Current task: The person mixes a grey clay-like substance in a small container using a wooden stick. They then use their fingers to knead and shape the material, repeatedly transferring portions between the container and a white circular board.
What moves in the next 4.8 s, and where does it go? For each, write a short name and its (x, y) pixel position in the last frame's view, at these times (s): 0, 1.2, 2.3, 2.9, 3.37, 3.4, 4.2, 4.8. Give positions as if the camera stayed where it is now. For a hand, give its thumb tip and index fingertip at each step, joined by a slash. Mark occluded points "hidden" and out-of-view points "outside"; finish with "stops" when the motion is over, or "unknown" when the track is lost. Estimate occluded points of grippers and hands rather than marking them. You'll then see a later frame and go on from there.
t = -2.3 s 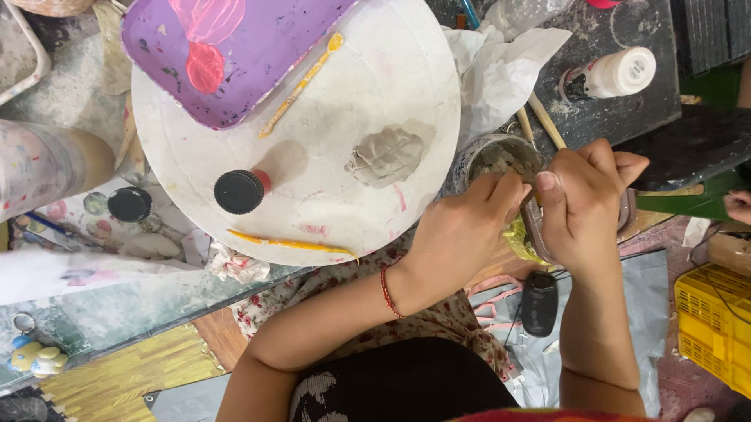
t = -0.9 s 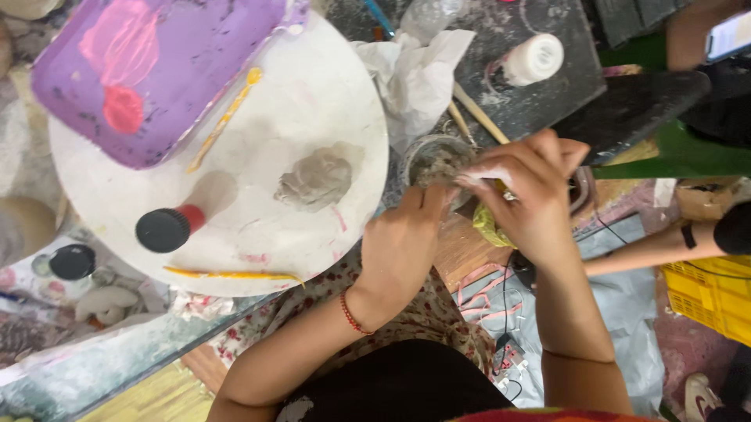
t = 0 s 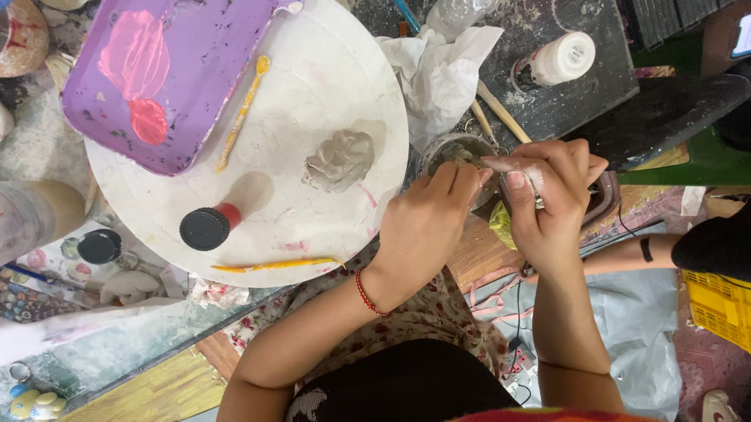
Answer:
flat wooden stick: (503, 114) (503, 114) (603, 202) (591, 228) (547, 225) (541, 224) (519, 184) (513, 172)
left hand: (482, 181)/(461, 188) (458, 192)/(464, 167) (473, 214)/(430, 125) (475, 214)/(435, 126) (473, 211)/(438, 133) (473, 210)/(438, 133) (473, 207)/(438, 131) (473, 215)/(440, 135)
right hand: (507, 166)/(493, 161) (500, 175)/(501, 171) (658, 199)/(652, 198) (614, 227)/(616, 223) (555, 249)/(567, 229) (554, 251)/(560, 229) (524, 181)/(538, 171) (531, 183)/(572, 175)

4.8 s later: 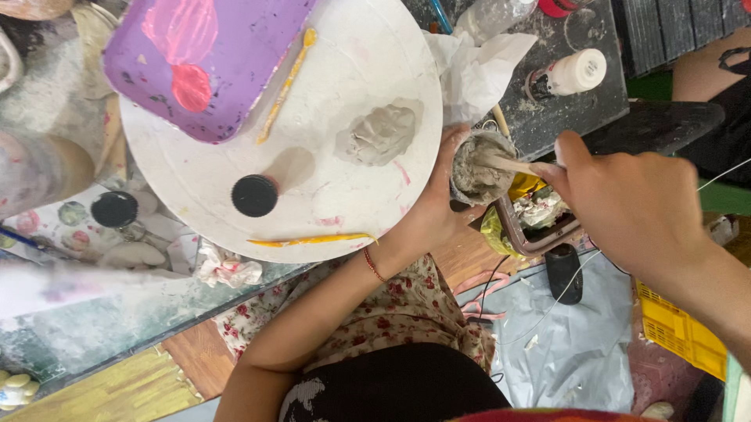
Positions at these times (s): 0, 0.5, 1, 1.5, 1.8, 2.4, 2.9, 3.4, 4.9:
flat wooden stick: (528, 169) (518, 154) (515, 172) (526, 186) (525, 193) (525, 180) (508, 190) hidden (520, 199)
left hand: (485, 209)/(463, 129) (481, 206)/(463, 126) (482, 207)/(466, 125) (482, 206)/(462, 123) (479, 205)/(460, 124) (481, 204)/(460, 125) (480, 207)/(464, 128) (483, 209)/(468, 128) (505, 204)/(474, 125)
right hand: (546, 179)/(584, 173) (543, 165)/(557, 153) (524, 172)/(528, 171) (543, 206)/(547, 192) (554, 219)/(543, 191) (550, 201)/(546, 181) (521, 215)/(517, 189) (526, 229)/(509, 207) (529, 217)/(524, 219)

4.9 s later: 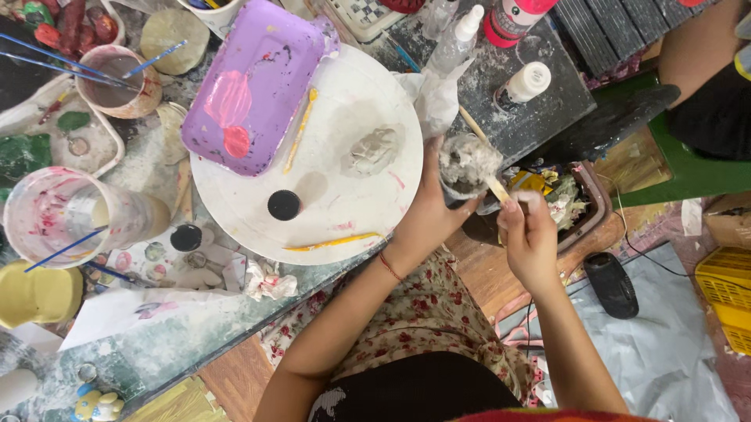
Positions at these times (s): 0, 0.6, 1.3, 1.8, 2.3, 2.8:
flat wooden stick: (499, 191) (485, 253) (464, 267) (469, 275) (464, 252) (499, 260)
lump of wet grey clay mixture: (472, 158) (452, 232) (416, 245) (416, 252) (416, 248) (435, 247)
left hand: (482, 195)/(437, 133) (376, 194)/(437, 143) (351, 184)/(415, 149) (380, 183)/(410, 157) (393, 190)/(426, 166) (375, 200)/(448, 186)
right hand: (510, 205)/(508, 209) (494, 259)/(502, 252) (474, 282)/(478, 271) (487, 295)/(489, 277) (492, 268)/(495, 256) (525, 272)/(530, 261)

